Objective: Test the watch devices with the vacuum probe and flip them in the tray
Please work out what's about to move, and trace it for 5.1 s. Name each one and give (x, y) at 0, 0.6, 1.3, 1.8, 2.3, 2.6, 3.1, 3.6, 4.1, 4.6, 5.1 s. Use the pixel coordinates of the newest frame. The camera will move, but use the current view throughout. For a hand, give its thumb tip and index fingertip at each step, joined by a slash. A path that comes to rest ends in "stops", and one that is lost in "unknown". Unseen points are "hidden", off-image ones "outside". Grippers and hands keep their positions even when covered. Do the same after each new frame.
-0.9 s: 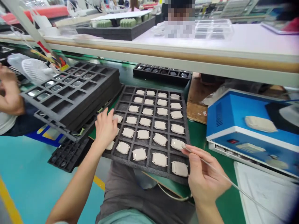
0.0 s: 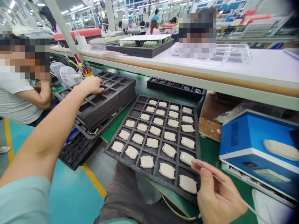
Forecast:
beige watch case: (101, 86) (184, 146) (183, 149) (187, 151) stops
vacuum probe with clear tube: (238, 197) (258, 205) (248, 198) (250, 199) (249, 198) (249, 197) (253, 198) stops
left hand: (105, 90)/(102, 87) (187, 148)/(181, 138) (191, 155)/(185, 145) (190, 158)/(189, 148) (189, 158)/(189, 148) (189, 158)/(190, 149) (192, 157)/(190, 147) stops
right hand: (201, 166)/(200, 165) (209, 162)/(205, 158) (201, 162)/(197, 158) (201, 162)/(198, 158) (201, 162)/(198, 157) (200, 162)/(199, 157) (200, 159)/(199, 155) stops

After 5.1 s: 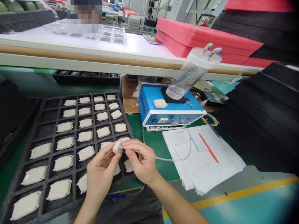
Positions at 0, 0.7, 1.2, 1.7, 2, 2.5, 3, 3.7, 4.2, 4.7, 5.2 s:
beige watch case: (118, 147) (118, 147) (118, 147) (88, 140) (49, 138) (46, 135) stops
vacuum probe with clear tube: (159, 158) (160, 158) (160, 158) (160, 165) (160, 166) (143, 162) (144, 161) (161, 161) (160, 159) stops
left hand: (122, 153)/(117, 143) (122, 153)/(116, 143) (122, 153)/(116, 143) (78, 144)/(85, 131) (42, 134)/(55, 131) outside unknown
right hand: (127, 150)/(122, 150) (126, 149)/(122, 150) (127, 150)/(122, 150) (129, 156)/(125, 157) (128, 157)/(125, 157) (125, 161)/(129, 156) (127, 160)/(130, 154) (132, 151)/(127, 150) stops

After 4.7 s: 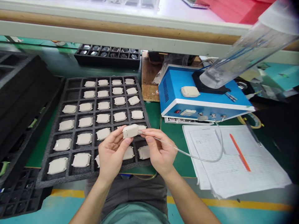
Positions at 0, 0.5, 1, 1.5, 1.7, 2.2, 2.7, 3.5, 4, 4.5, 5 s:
beige watch case: (130, 131) (131, 131) (129, 129) (129, 129) (129, 130) (128, 129) (128, 129) (70, 100) (70, 97) stops
beige watch case: hidden hidden hidden hidden hidden hidden hidden hidden hidden outside (130, 133)
vacuum probe with clear tube: (181, 151) (181, 151) (182, 149) (182, 149) (181, 149) (181, 149) (181, 149) (178, 157) (172, 156) (178, 157) (185, 158)
left hand: (132, 137)/(125, 127) (131, 138)/(126, 127) (131, 136)/(123, 125) (131, 135)/(124, 125) (130, 136)/(124, 126) (130, 135)/(123, 126) (130, 135)/(123, 125) (69, 102)/(68, 97) outside outside (129, 137)/(126, 128)
right hand: (148, 137)/(144, 135) (147, 136)/(142, 135) (147, 133)/(142, 133) (146, 134)/(142, 132) (146, 135)/(142, 133) (147, 134)/(141, 132) (146, 134)/(140, 132) (143, 143)/(141, 142) (142, 146)/(142, 141) (145, 146)/(143, 141) (148, 139)/(144, 139)

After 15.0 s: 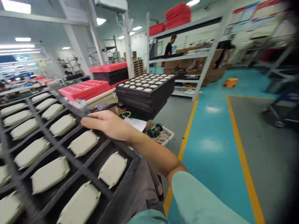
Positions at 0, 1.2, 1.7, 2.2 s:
black foam tray of watch cases: (49, 156) (144, 79) (143, 79) (147, 72)
stack of black foam trays: (146, 96) (146, 96) (146, 98) (138, 87)
right hand: (75, 123)/(78, 130) (162, 80)/(160, 80) (159, 78)/(159, 75) unknown

